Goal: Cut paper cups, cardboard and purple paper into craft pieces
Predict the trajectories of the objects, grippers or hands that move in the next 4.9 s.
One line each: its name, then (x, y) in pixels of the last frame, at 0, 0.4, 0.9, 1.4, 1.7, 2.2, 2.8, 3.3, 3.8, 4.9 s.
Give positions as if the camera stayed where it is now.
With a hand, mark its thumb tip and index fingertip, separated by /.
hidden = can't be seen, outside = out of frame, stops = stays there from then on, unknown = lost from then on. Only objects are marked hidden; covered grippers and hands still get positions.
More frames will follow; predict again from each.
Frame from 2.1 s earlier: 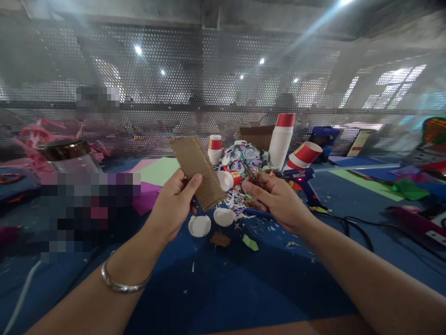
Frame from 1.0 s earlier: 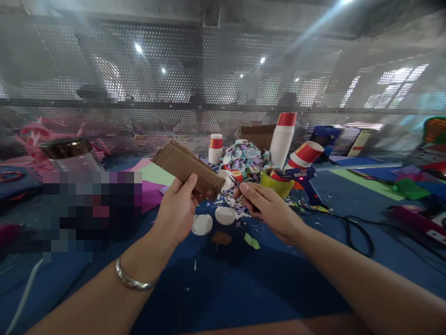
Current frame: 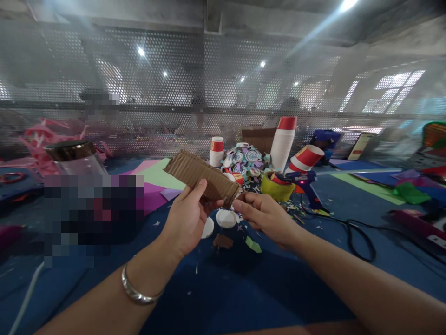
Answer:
brown corrugated cardboard piece: (203, 178) (205, 180) (206, 180) (197, 175) (199, 176) (238, 218) (237, 258) (229, 269) (231, 272) (227, 271)
dark-handled craft knife: (242, 197) (242, 198) (244, 198) (247, 202) (256, 214) (274, 223) hidden hidden hidden hidden
left hand: (207, 180)/(210, 176) (207, 182)/(211, 179) (209, 182)/(212, 179) (210, 182)/(207, 179) (202, 176)/(202, 174) (241, 212)/(242, 218) (241, 203)/(245, 211) (242, 200)/(239, 218) (241, 201)/(239, 212) (251, 203)/(247, 217)
right hand: (231, 201)/(236, 214) (232, 202)/(237, 215) (232, 202)/(233, 214) (236, 204)/(251, 212) (248, 217)/(264, 220) (255, 182)/(257, 195) (240, 207)/(250, 214) (238, 214)/(254, 223) (238, 208)/(253, 222) (244, 217)/(268, 228)

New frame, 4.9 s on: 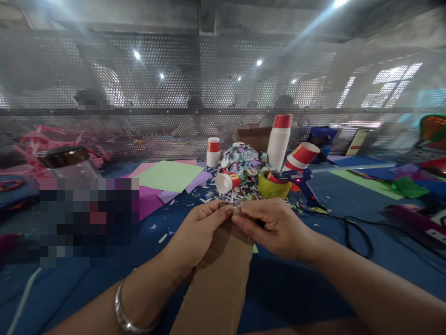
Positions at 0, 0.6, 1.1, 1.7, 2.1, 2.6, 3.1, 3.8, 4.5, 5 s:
brown corrugated cardboard piece: (219, 274) (223, 262) (221, 268) (226, 250) (227, 264) (228, 246) (235, 247) (227, 235) (234, 240) (234, 232)
left hand: (242, 205)/(239, 219) (235, 210)/(246, 208) (240, 204)/(248, 208) (235, 205)/(247, 204) (241, 206)/(252, 203) (233, 202)/(240, 206) (240, 206)/(247, 206) (233, 202)/(237, 212) (237, 203)/(242, 208) (236, 205)/(243, 215)
right hand: (236, 219)/(260, 230) (232, 220)/(235, 225) (238, 217)/(251, 229) (232, 221)/(235, 223) (237, 220)/(237, 229) (231, 221)/(225, 218) (235, 216)/(225, 217) (232, 221)/(220, 220) (233, 219)/(227, 226) (235, 220)/(225, 218)

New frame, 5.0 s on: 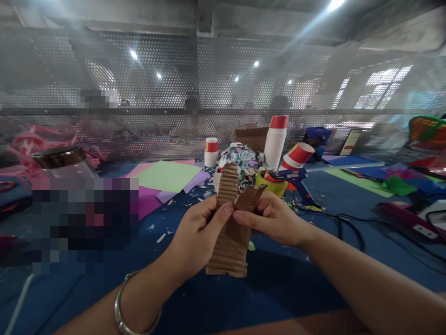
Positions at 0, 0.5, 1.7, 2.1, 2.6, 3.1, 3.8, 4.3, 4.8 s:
brown corrugated cardboard piece: (233, 230) (234, 233) (232, 227) (234, 224) (236, 221) (233, 220) (235, 213) (238, 211) (238, 207)
right hand: (233, 218)/(223, 216) (233, 216)/(225, 223) (229, 216)/(218, 215) (232, 215)/(227, 217) (233, 223)/(229, 224) (228, 217)/(219, 218) (231, 211)/(241, 223) (229, 220)/(238, 225) (230, 217)/(222, 217)

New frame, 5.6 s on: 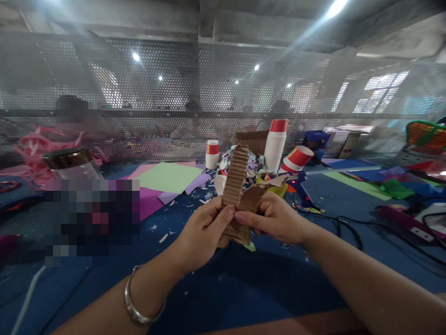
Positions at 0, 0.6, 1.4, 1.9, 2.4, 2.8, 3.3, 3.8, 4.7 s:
brown corrugated cardboard piece: (247, 205) (252, 201) (262, 204) (268, 198) (272, 198) (277, 198) (286, 226) (263, 210) (234, 191)
narrow brown cardboard strip: hidden hidden hidden hidden hidden hidden hidden (207, 179) (183, 193)
left hand: (242, 206)/(245, 214) (238, 202)/(238, 211) (242, 202)/(238, 213) (239, 204)/(235, 221) (237, 202)/(232, 218) (234, 204)/(230, 222) (234, 201)/(230, 217) (229, 197)/(223, 212) (184, 188)/(173, 185)
right hand: (234, 219)/(244, 225) (231, 217)/(242, 226) (234, 215)/(234, 222) (233, 217)/(235, 227) (232, 218)/(231, 223) (231, 214)/(235, 227) (230, 213)/(238, 225) unknown

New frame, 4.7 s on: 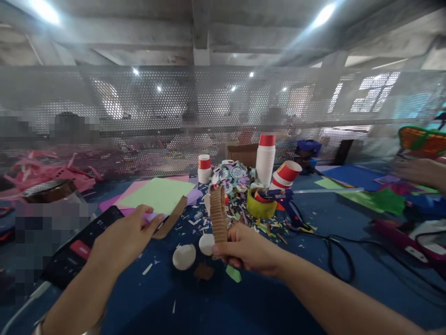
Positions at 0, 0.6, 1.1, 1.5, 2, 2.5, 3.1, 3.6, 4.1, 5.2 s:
brown corrugated cardboard piece: (219, 220) (192, 250) (194, 238) (180, 250) (196, 267) (206, 266) (200, 264) (186, 255) (189, 259) (194, 264)
dark-handled craft knife: hidden hidden (251, 248) (234, 241) (231, 236) (228, 239) (227, 232) (219, 228) (218, 232) (219, 233)
left hand: (169, 217)/(159, 213) (206, 230)/(209, 236) (198, 228)/(196, 245) (197, 222)/(197, 231) (211, 231)/(214, 238) (215, 238)/(218, 239) (207, 229)/(210, 234) (202, 224)/(204, 229) (209, 233)/(210, 242) (213, 235)/(213, 247)
right hand: (213, 252)/(222, 260) (209, 235)/(219, 245) (235, 232)/(242, 238) (250, 247)/(251, 248) (228, 244)/(229, 246) (221, 249)/(219, 248) (221, 237)/(216, 220) (215, 232)/(214, 226) (215, 237)/(211, 243) (214, 237)/(218, 251)

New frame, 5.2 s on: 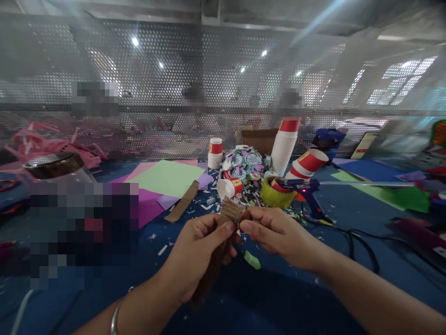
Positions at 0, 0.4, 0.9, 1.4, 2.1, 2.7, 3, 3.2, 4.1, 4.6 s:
brown corrugated cardboard piece: (218, 249) (218, 252) (215, 249) (214, 234) (240, 236) (244, 260) (229, 272) (225, 275) (208, 232) (208, 228)
dark-handled craft knife: (246, 219) (247, 217) (246, 217) (257, 226) (279, 263) stops
left hand: (238, 221)/(237, 233) (239, 222)/(234, 235) (235, 220)/(231, 233) (227, 216)/(228, 232) (243, 240)/(241, 255) (252, 259)/(237, 279) (247, 263)/(235, 285) (249, 266)/(238, 289) (225, 216)/(223, 218) (219, 210)/(221, 213)
right hand: (240, 223)/(242, 237) (241, 224)/(244, 236) (239, 223)/(243, 232) (249, 231)/(263, 236) (248, 244)/(256, 249) (252, 264)/(270, 263) (249, 268)/(261, 271) (251, 268)/(265, 274) (255, 237)/(264, 238) (261, 245)/(268, 247)

